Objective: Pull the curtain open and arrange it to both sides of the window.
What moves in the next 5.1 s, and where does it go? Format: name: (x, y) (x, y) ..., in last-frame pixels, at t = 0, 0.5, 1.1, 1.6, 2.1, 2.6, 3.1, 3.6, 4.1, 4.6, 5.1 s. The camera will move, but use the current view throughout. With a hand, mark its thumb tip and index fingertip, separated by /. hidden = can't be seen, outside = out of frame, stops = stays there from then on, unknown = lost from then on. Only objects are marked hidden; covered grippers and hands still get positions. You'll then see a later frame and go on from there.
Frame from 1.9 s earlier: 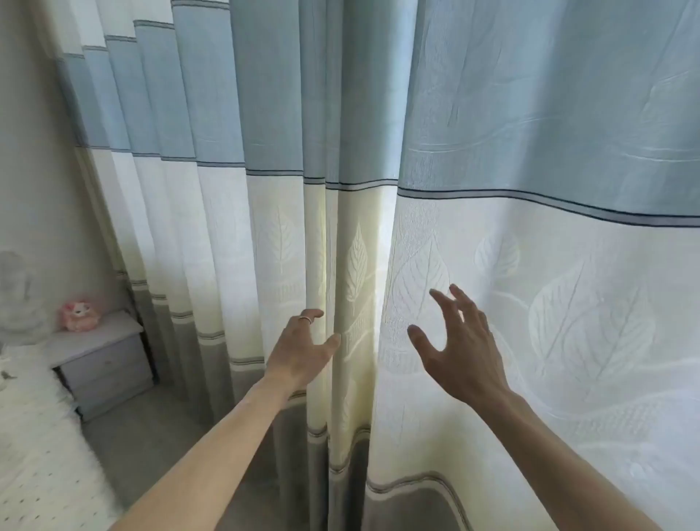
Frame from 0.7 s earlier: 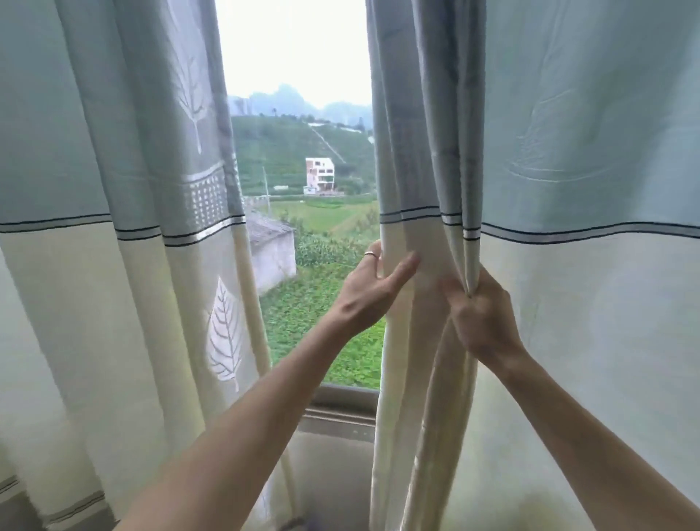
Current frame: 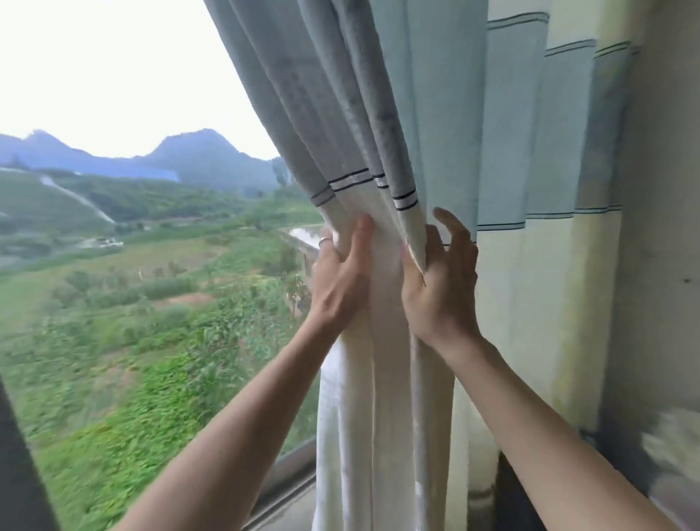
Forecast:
blue and cream striped curtain: (437, 241) (504, 213) (568, 195) (602, 187) (587, 203) (578, 178) (543, 142) (548, 123) (571, 133) (585, 148) (578, 201)
left hand: (367, 216)/(350, 229) (482, 192)/(469, 199) (552, 183)/(548, 190) (601, 178)/(601, 192) (597, 189)/(595, 195) (572, 184)/(567, 183) (524, 140)/(484, 121) (519, 119)/(514, 93) (561, 125)/(567, 100) (572, 131)/(581, 103) (566, 215)/(568, 191)
right hand: (406, 249)/(408, 239) (514, 215)/(509, 206) (577, 202)/(581, 193) (620, 191)/(630, 207) (612, 204)/(618, 220) (584, 183)/(603, 185) (548, 137)/(593, 99) (550, 106)/(564, 69) (595, 109)/(601, 83) (610, 120)/(611, 90) (576, 211)/(594, 179)

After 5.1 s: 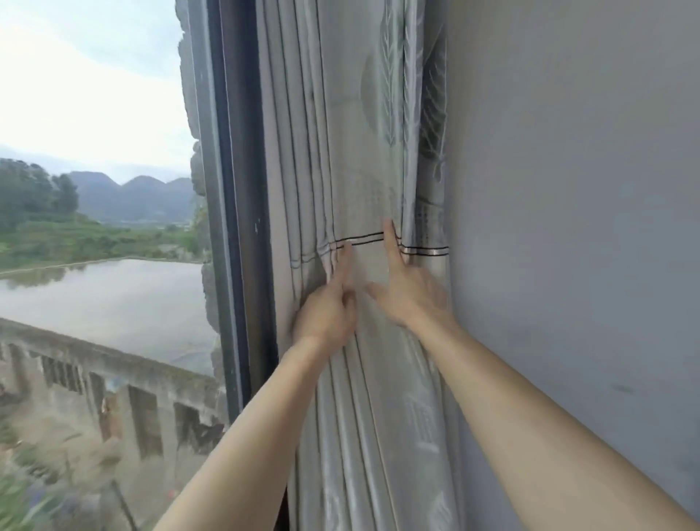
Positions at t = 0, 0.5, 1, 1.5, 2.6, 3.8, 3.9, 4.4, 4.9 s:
blue and cream striped curtain: (366, 263) (363, 381) (377, 399) (379, 420) hidden hidden hidden hidden hidden
left hand: (351, 293)/(348, 243) (357, 428)/(319, 397) (346, 397)/(334, 373) outside unknown
right hand: (365, 282)/(389, 219) (365, 492)/(384, 456) (358, 449)/(371, 438) outside unknown

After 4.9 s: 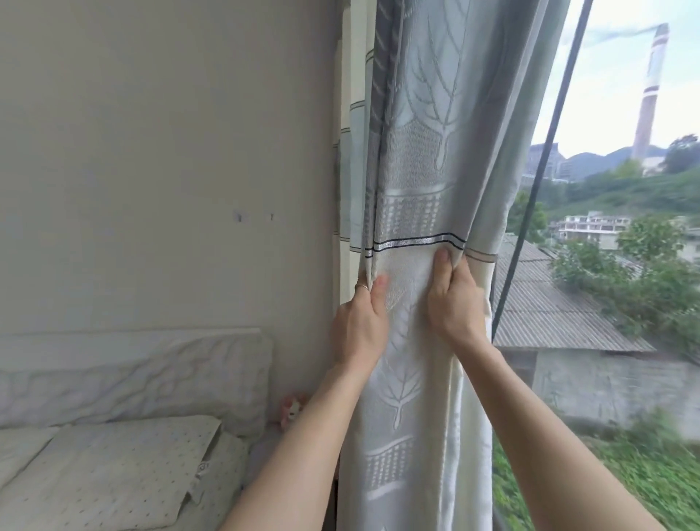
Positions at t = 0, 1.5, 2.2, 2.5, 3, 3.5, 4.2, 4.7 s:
blue and cream striped curtain: (416, 263) (334, 220) (334, 226) (334, 222) (352, 218) (362, 185) (337, 264) (354, 297)
left hand: (379, 276)/(370, 296) (326, 227)/(326, 238) (328, 231)/(323, 232) (331, 218)/(318, 198) (337, 197)/(335, 192) (338, 184)/(337, 181) (333, 292)/(335, 302) (357, 313)/(359, 322)
right hand: (446, 251)/(437, 249) (346, 219)/(348, 224) (347, 226)/(355, 234) (343, 224)/(350, 210) (342, 189)/(350, 178) (354, 169)/(360, 158) (323, 296)/(342, 282) (333, 345)/(353, 342)

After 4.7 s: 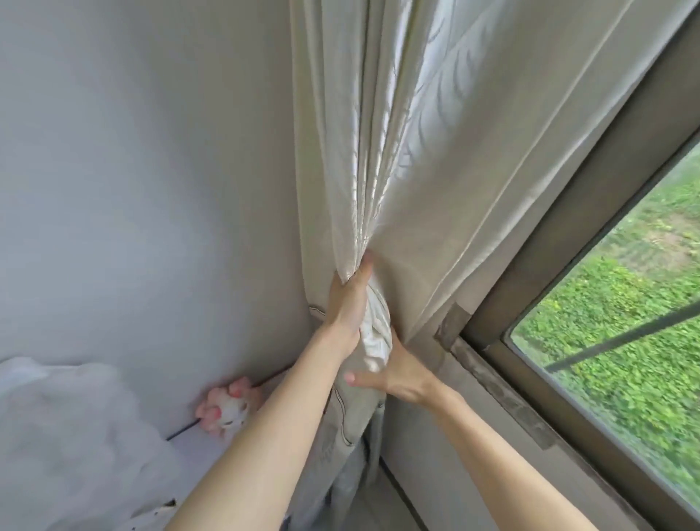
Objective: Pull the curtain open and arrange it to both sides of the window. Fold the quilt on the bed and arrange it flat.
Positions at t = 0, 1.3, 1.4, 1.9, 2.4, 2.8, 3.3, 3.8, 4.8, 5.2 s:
blue and cream striped curtain: (383, 219) (302, 247) (310, 232) (376, 238) (467, 259) hidden hidden hidden hidden hidden
left hand: (377, 254)/(366, 262) (281, 324)/(266, 327) (293, 333)/(275, 334) (360, 368)/(337, 346) outside unknown
right hand: (342, 374)/(363, 315) (302, 370)/(312, 348) (313, 355)/(324, 330) (359, 343)/(353, 318) outside unknown

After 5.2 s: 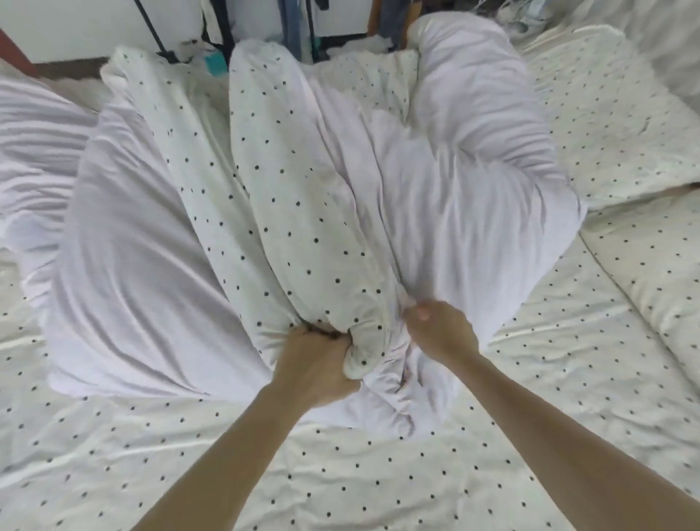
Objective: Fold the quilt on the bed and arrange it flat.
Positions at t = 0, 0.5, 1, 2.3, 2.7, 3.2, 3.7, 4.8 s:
lilac and polka-dot quilt: (306, 230) (297, 246) (312, 257) (331, 397) outside outside (435, 530) outside
left hand: (352, 373)/(341, 365) (301, 436)/(281, 418) (259, 302)/(225, 284) outside unknown
right hand: (406, 307)/(409, 318) (348, 277)/(342, 238) (495, 419)/(488, 404) (510, 485)/(503, 470) unknown

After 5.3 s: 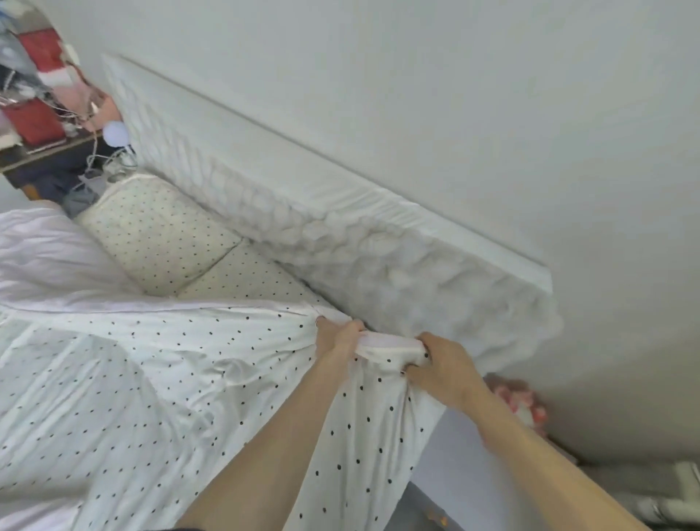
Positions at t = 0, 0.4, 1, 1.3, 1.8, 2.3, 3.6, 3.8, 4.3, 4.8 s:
lilac and polka-dot quilt: (208, 405) (251, 369) (292, 382) (291, 380) (219, 373) (113, 358) (127, 274) (135, 286) (155, 287) (179, 300)
left hand: (361, 326)/(331, 322) (342, 340)/(352, 314) (363, 338)/(369, 320) (359, 345)/(359, 318) (272, 353)/(263, 333) (196, 335)/(182, 319) (208, 265)/(198, 256) (209, 266)/(200, 259) (246, 282)/(234, 273) (285, 309)/(273, 292)
right hand: (409, 369)/(412, 356) (444, 386)/(452, 375) (415, 381)/(422, 374) (400, 377)/(414, 355) (346, 340)/(358, 308) (225, 309)/(215, 279) (246, 245)/(239, 229) (247, 247)/(241, 230) (269, 287)/(276, 260) (316, 292)/(319, 280)

